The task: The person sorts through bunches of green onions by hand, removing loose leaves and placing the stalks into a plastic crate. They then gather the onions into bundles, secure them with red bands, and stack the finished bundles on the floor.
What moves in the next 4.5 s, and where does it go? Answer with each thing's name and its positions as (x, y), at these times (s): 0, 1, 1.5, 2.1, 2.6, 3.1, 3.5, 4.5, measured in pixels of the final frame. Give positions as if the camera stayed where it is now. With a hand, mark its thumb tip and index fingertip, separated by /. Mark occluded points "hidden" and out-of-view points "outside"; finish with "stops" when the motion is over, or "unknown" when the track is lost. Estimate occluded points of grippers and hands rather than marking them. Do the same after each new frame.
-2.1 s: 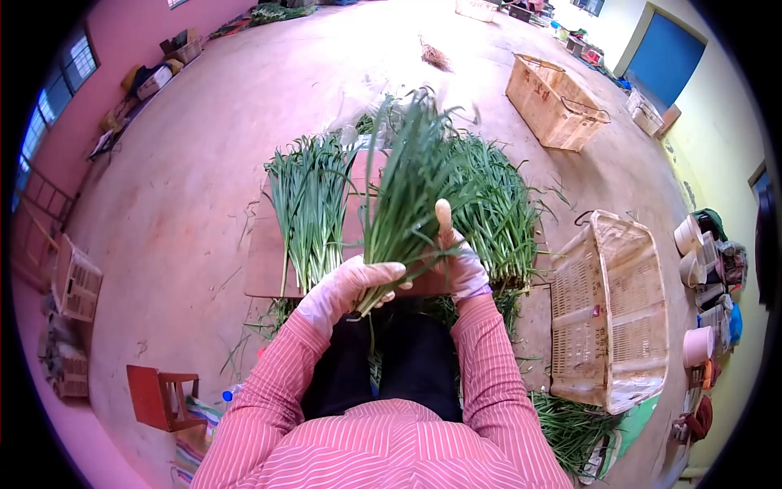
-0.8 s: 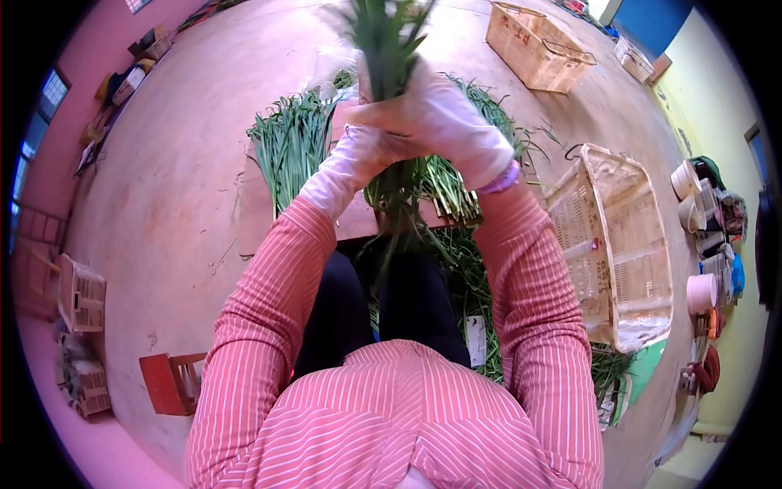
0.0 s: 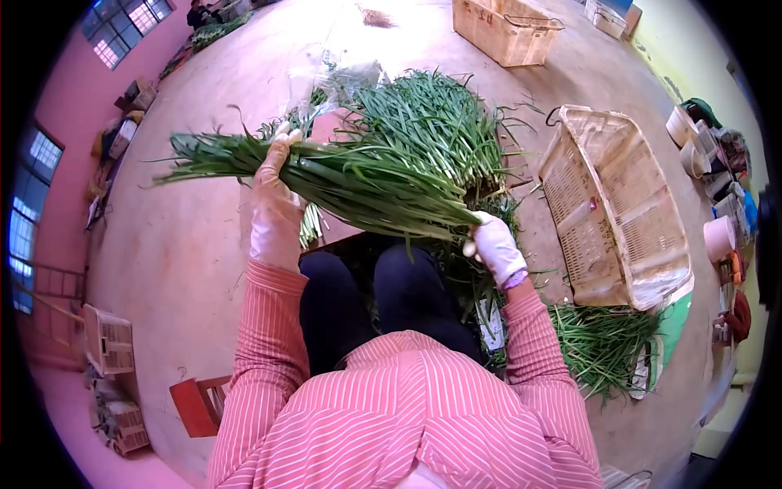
bunch of green onions: (336, 181) (331, 208) (329, 220) (294, 197) (298, 205) (316, 212) (283, 205) (313, 188)
left hand: (280, 135)/(287, 124) (282, 179)/(289, 141) (250, 200)/(258, 175) (211, 173)/(220, 153) (220, 178)/(228, 167) (241, 183)/(248, 168) (209, 197)/(216, 189) (245, 171)/(251, 164)
right hand: (476, 222)/(463, 225) (469, 217)/(464, 210) (463, 229)/(469, 195) (516, 224)/(539, 210) (475, 195)/(463, 204) (412, 222)/(408, 216) (497, 219)/(510, 203) (387, 205)/(380, 228)

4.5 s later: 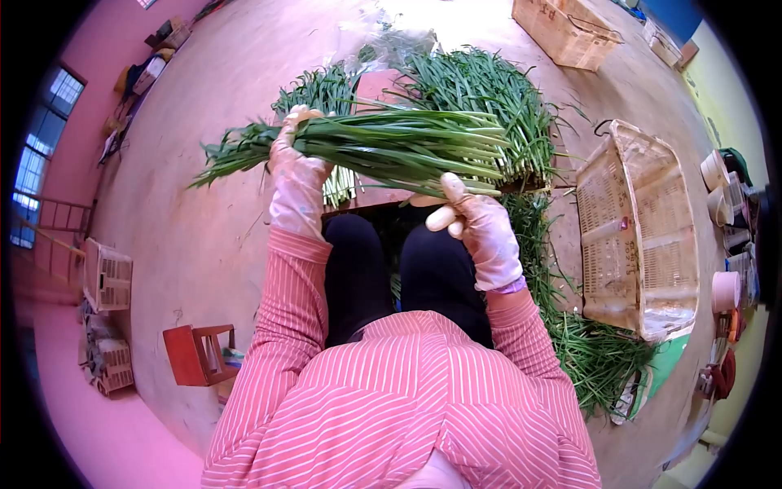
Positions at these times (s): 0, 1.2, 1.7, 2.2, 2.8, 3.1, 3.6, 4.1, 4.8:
bunch of green onions: (360, 145) (313, 158) (314, 168) (306, 160) (328, 144) (341, 129) (331, 150) (290, 163) (309, 148)
left hand: (288, 115)/(296, 109) (236, 139)/(247, 128) (252, 137)/(265, 117) (289, 128)/(302, 109) (311, 107)/(335, 81) (341, 109)/(378, 88) (338, 132)/(347, 112) (241, 148)/(244, 129) (264, 126)/(265, 117)
right hand: (452, 182)/(437, 204) (566, 219)/(573, 212) (482, 166)/(487, 147) (506, 143)/(475, 147) (397, 190)/(416, 112) (345, 190)/(351, 176) (355, 142)/(353, 133) (496, 188)/(487, 185) (369, 235)/(365, 244)

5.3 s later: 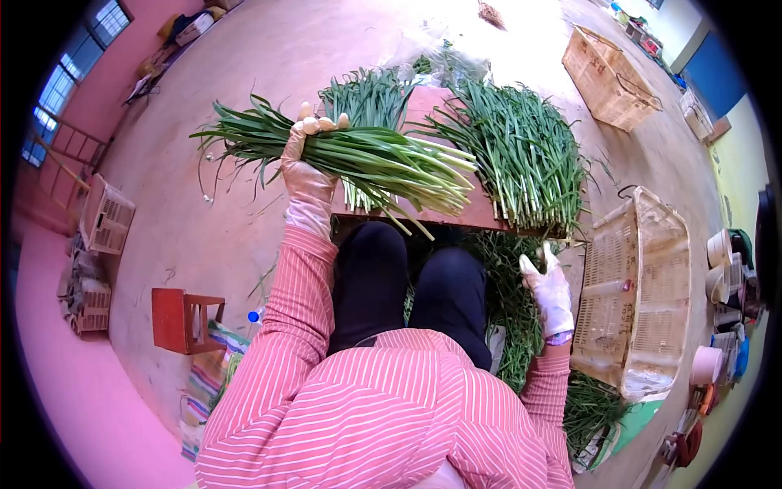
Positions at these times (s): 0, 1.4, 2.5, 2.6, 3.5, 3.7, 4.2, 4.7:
bunch of green onions: (342, 153) (374, 159) (393, 105) (409, 102) (490, 129) (472, 159) (437, 204) (430, 193)
left hand: (308, 124)/(306, 108) (339, 119)/(346, 105) (426, 117)/(444, 101) (442, 122)/(459, 105) (465, 256)/(459, 181) (448, 265)/(456, 232) (429, 297)/(432, 296) (401, 292)/(407, 270)
right hand: (523, 262)/(548, 242) (480, 207)/(470, 214) (410, 205)/(445, 139) (406, 194)/(433, 140) (454, 164)/(454, 157) (439, 188)/(434, 190) (417, 235)/(411, 236) (481, 233)/(487, 216)

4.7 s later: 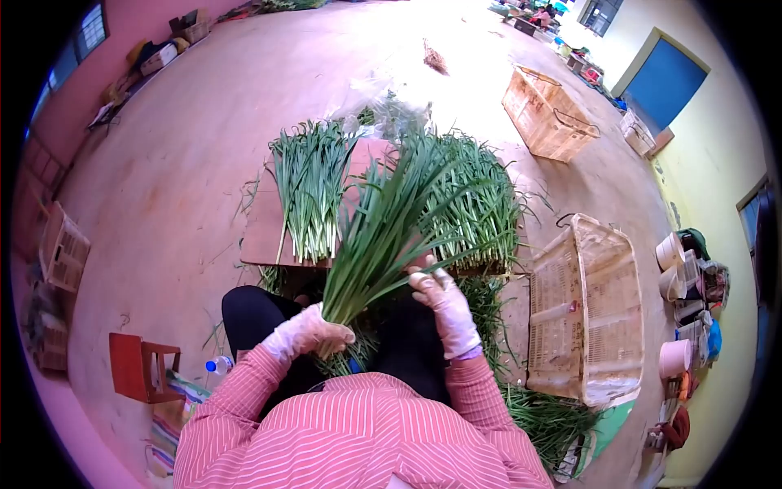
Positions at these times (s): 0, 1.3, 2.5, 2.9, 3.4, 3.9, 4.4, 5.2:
bunch of green onions: (373, 244) (397, 336) (381, 331) (387, 339) (377, 344) (375, 344) (378, 341) (375, 331)
left hand: (352, 336)/(356, 316) (287, 372)/(299, 363) (286, 373)/(293, 364) (289, 367)/(303, 355) (286, 368)/(296, 358) stops
right hand: (422, 277)/(427, 262) (598, 299)/(582, 289) (488, 274)/(473, 276) (607, 329)/(608, 319) (635, 445)/(631, 456) (466, 335)/(450, 339) (536, 328)/(525, 325) (631, 434)/(625, 433)

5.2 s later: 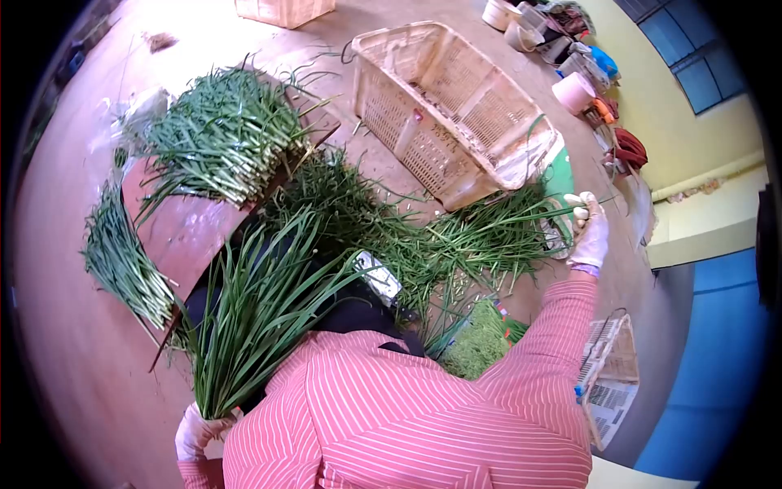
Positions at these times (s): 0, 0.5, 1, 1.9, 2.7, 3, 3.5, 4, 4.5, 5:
bunch of green onions: (250, 318) (163, 283) (186, 212) (291, 198) (443, 185) (418, 176) (416, 188) (300, 148) (218, 194) (208, 228)
single green onion stalk: (513, 220) (494, 193) (403, 203) (386, 229) (484, 280) (448, 255) (472, 232) hidden hidden hidden
left hand: (233, 420)/(232, 409) (213, 402)/(207, 381) (244, 296)/(245, 253) (322, 281)/(319, 249) (416, 268)/(411, 259) (394, 257)/(393, 238) (409, 266)/(410, 246) (317, 249)/(320, 228) (258, 294)/(261, 280) (246, 321)/(257, 290)
right hand: (589, 193)/(581, 196) (561, 160)/(544, 159) (544, 74)/(513, 67) (407, 200)/(378, 217) (585, 261)/(572, 259) (640, 327)/(636, 324) (439, 242)/(417, 242) (443, 213)/(461, 198) (261, 153)/(261, 120) (209, 180)/(239, 198)

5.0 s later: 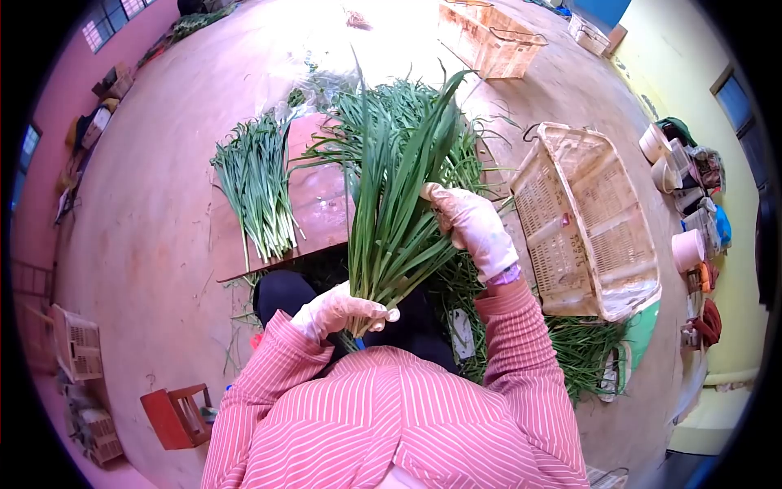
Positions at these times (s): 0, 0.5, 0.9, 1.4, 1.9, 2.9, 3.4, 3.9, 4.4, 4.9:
bunch of green onions: (393, 220) (389, 210) (340, 206) (333, 206) (335, 206) (332, 204) (334, 206) stops
left hand: (382, 309)/(398, 291) (388, 286)/(400, 268) (364, 242)/(382, 239) (351, 236)/(377, 235) (359, 244)/(373, 241) (355, 242)/(374, 240) (353, 240)/(374, 237) (360, 245)/(375, 243) (357, 244)/(376, 241) (347, 240)/(377, 234)
right hand: (431, 189)/(442, 218) (479, 210)/(474, 205) (370, 255)/(386, 267) (373, 246)/(380, 271) (366, 219)/(369, 213) (347, 222)/(369, 227) (373, 213)/(371, 220) (355, 229)/(361, 238) (545, 183)/(541, 172) (435, 204)/(438, 184)

